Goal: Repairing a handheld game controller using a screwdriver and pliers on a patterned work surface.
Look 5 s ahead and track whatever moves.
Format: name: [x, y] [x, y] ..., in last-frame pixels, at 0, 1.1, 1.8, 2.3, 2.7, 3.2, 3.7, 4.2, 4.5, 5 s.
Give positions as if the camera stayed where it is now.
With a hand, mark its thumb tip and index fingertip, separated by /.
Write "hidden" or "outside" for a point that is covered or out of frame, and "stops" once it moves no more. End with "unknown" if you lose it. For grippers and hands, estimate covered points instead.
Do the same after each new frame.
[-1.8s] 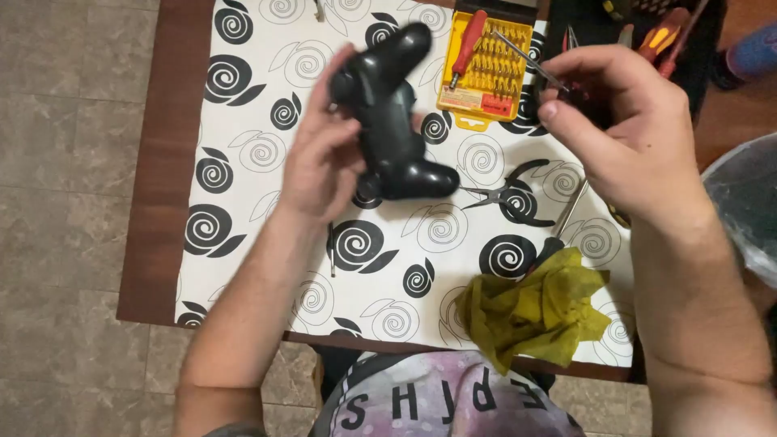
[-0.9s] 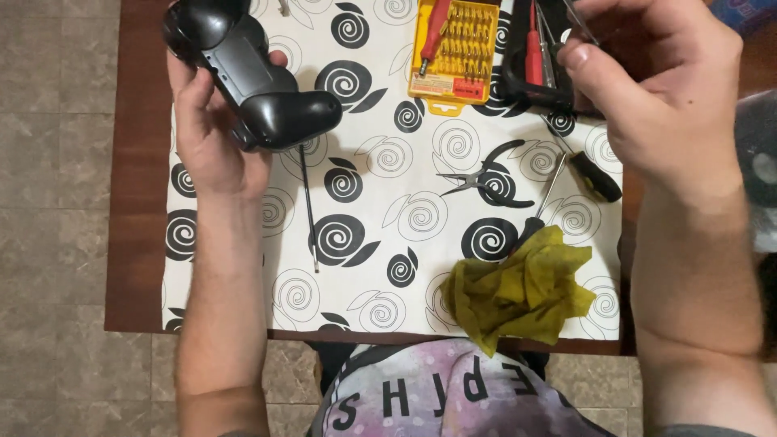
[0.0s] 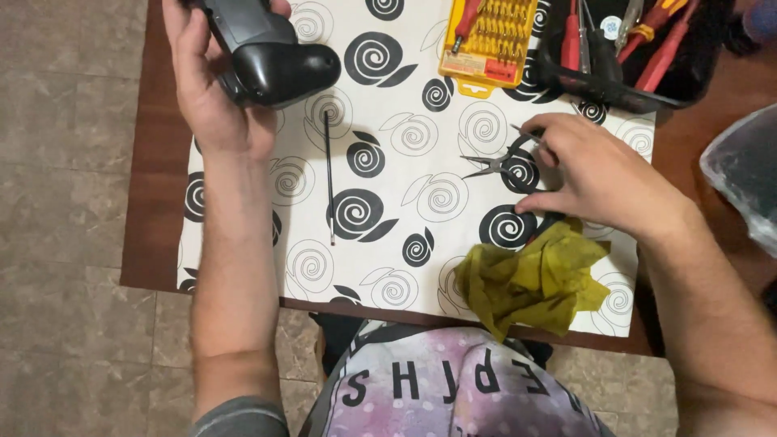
black game controller: [261, 42] [364, 71] [360, 83] [373, 96] [381, 96] [401, 106] [440, 163] [453, 169] stops
slim red and black screwdriver: [529, 136] hidden hidden [518, 286] hidden hidden hidden [540, 97] [539, 100] [554, 109]
black needle-nose pliers: [505, 164] [516, 201] [513, 139] [515, 148] stops
yellow-green cloth: [532, 282] [532, 282] [532, 282] [525, 272] [676, 204] [636, 224] [612, 234] stops
left hand: [197, 15]/outside [337, 61]/[325, 4] [329, 55]/[327, 8] [346, 66]/[350, 26] [357, 73]/[355, 22] [380, 88]/[381, 33] [427, 153]/[432, 110] [441, 154]/[452, 126] [441, 156]/[453, 127] [434, 137]/[453, 126]
right hand: [517, 216]/[559, 175] [516, 229]/[569, 221] [521, 185]/[574, 164] [528, 299]/[541, 284] [681, 193]/[740, 187] [628, 219]/[686, 209] [504, 164]/[520, 88] [490, 140]/[540, 120] [489, 141]/[541, 121] [499, 142]/[556, 121]

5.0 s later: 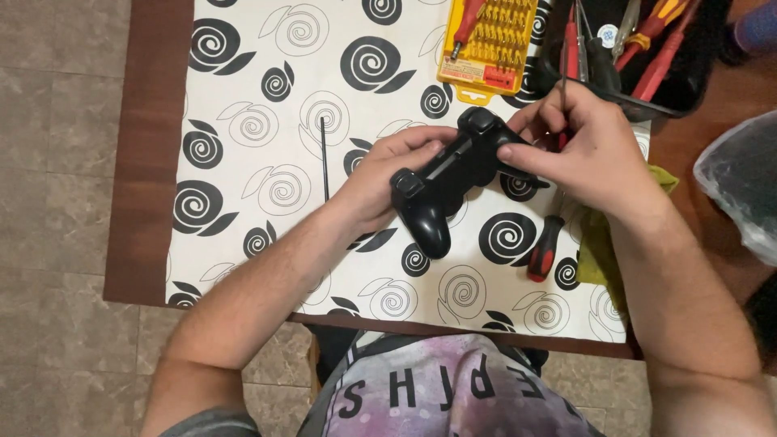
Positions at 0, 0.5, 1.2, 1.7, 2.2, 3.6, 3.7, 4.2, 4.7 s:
black game controller: [459, 176] [459, 175] [477, 191] [476, 197] [385, 93] [462, 192] [464, 192] [471, 196] [464, 202]
slim red and black screwdriver: [562, 119] [570, 118] [569, 119] [557, 123] [611, 91] [646, 98] [630, 107] [578, 170] [546, 170]
left hand: [439, 145]/[458, 135] [442, 146]/[463, 134] [464, 182]/[480, 172] [474, 207]/[471, 183] [389, 99]/[378, 74] [460, 194]/[462, 131] [460, 184]/[459, 129] [455, 171]/[461, 140] [449, 175]/[464, 144]
right hand: [505, 151]/[565, 131] [511, 149]/[569, 133] [511, 162]/[574, 137] [504, 166]/[560, 140] [553, 120]/[604, 111] [635, 118]/[631, 78] [624, 128]/[619, 90] [581, 190]/[571, 160] [551, 184]/[544, 160]

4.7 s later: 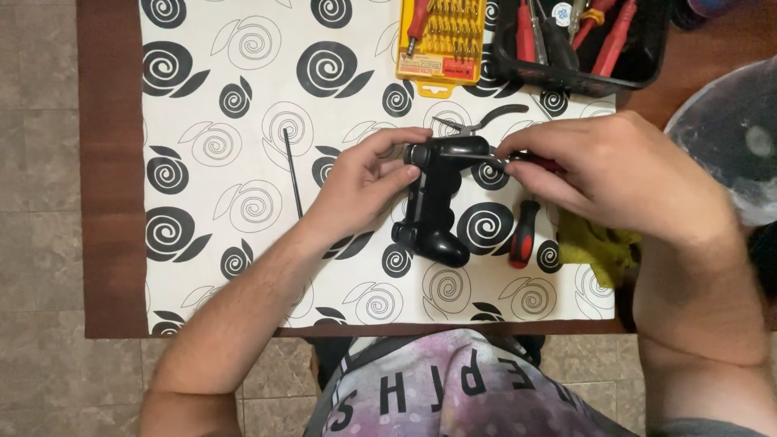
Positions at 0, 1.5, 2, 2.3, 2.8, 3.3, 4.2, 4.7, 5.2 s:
black game controller: [435, 198] [437, 205] [442, 203] [438, 209] [436, 214] [435, 213] [439, 213] [439, 213] [437, 224]
slim red and black screwdriver: [510, 158] [488, 152] [482, 128] [471, 138] hidden hidden hidden hidden hidden
left hand: [416, 173]/[428, 141] [420, 173]/[432, 144] [439, 181]/[434, 142] [439, 176]/[444, 145] [451, 167]/[447, 144] [447, 165]/[443, 146] [445, 164]/[443, 140] [445, 165]/[440, 142] [434, 165]/[435, 157]
right hand: [515, 172]/[508, 148] [474, 159]/[465, 143] [461, 142]/[471, 114] [461, 147]/[453, 118] [455, 147]/[442, 126] [461, 143]/[451, 129] [465, 152]/[445, 135] [452, 154]/[453, 131] [465, 153]/[425, 137]

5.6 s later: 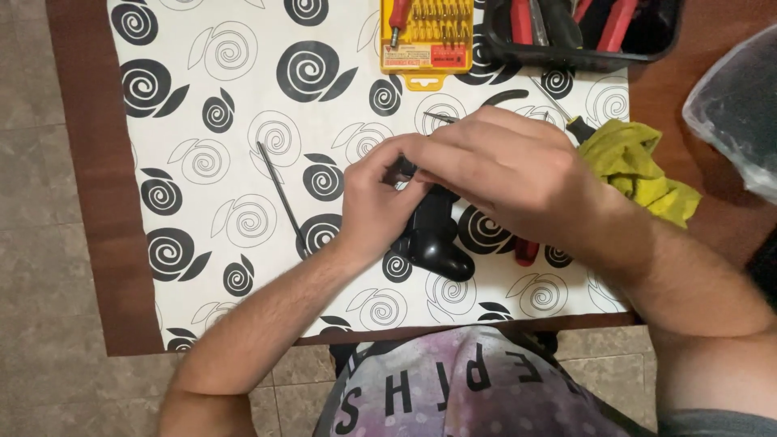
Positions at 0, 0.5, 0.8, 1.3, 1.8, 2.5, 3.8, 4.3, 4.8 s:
black game controller: [435, 226] [436, 221] [435, 222] [436, 223] [435, 221] [436, 222] [439, 212] [410, 164] [402, 160]
slim red and black screwdriver: hidden [445, 157] hidden hidden hidden [468, 142] [556, 100] [521, 98] [422, 151]
left hand: [434, 167]/[430, 148] [434, 166]/[430, 144] [436, 168]/[434, 147] [436, 163]/[440, 152] [437, 168]/[432, 147] [444, 174]/[432, 146] [442, 176]/[433, 147] [378, 124]/[374, 101] [353, 110]/[365, 97]
right hand: [419, 165]/[405, 140] [429, 173]/[450, 140] [431, 147]/[429, 123] [484, 155]/[438, 128] [443, 140]/[501, 163] [498, 152]/[489, 158] [556, 103]/[561, 78] [495, 102]/[482, 93] [384, 162]/[401, 109]

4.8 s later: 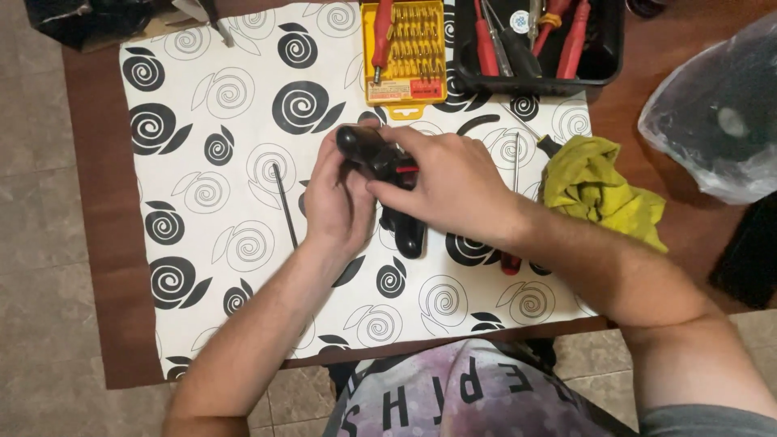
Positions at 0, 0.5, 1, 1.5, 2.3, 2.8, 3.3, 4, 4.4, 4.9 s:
black game controller: [388, 182] [367, 159] [400, 168] [402, 171] [401, 178] [396, 211] [395, 218] [395, 208] [388, 207] [381, 204]
slim red and black screwdriver: [406, 172] [398, 178] [434, 142] [456, 119] [450, 124] [472, 115] [423, 161] [476, 126] [521, 167] [469, 162]
left hand: [342, 139]/[352, 128] [353, 144]/[372, 130] [360, 149]/[356, 123] [364, 156]/[361, 130] [378, 163]/[362, 130] [387, 180]/[383, 156] [387, 178]/[383, 155] [384, 174]/[379, 149] [348, 149]/[360, 140] [306, 176]/[321, 168]
right hand: [372, 184]/[385, 136] [387, 182]/[391, 140] [403, 164]/[405, 174] [414, 139]/[411, 107] [410, 137]/[413, 116] [441, 128]/[445, 95] [410, 173]/[398, 155] [444, 123]/[460, 107] [519, 162]/[509, 162] [463, 175]/[456, 148]

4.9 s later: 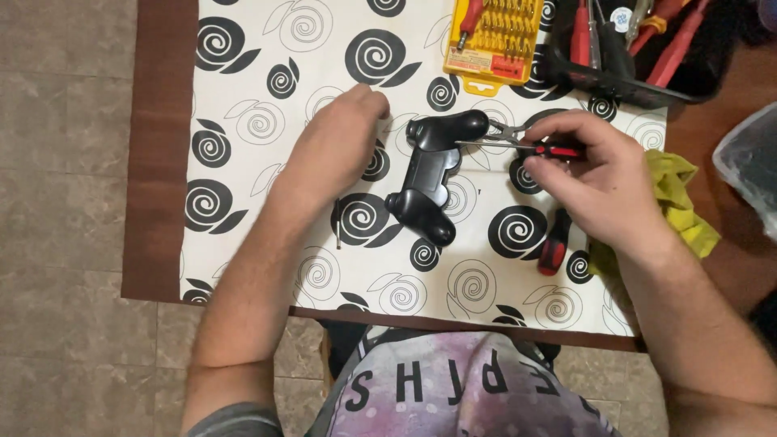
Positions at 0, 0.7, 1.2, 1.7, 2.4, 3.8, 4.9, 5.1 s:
black game controller: [430, 176] [430, 176] [428, 177] [445, 164] [438, 119] [443, 130] [418, 99] [413, 99]
slim red and black screwdriver: [540, 149] [512, 110] [498, 95] [514, 94] [608, 150] [490, 206] hidden hidden
left hand: [362, 129]/[379, 125] [371, 149]/[382, 148] [383, 124]/[382, 116] [409, 105]/[417, 116] [426, 129]/[434, 84] [426, 128]/[441, 95] [405, 113]/[412, 82] [397, 108]/[407, 82]
right hand: [530, 161]/[531, 132] [490, 107]/[496, 97] [458, 130]/[474, 77] [478, 110]/[486, 75] [591, 158]/[583, 137] [478, 192]/[485, 192] [444, 185]/[446, 180] [428, 182]/[420, 185]

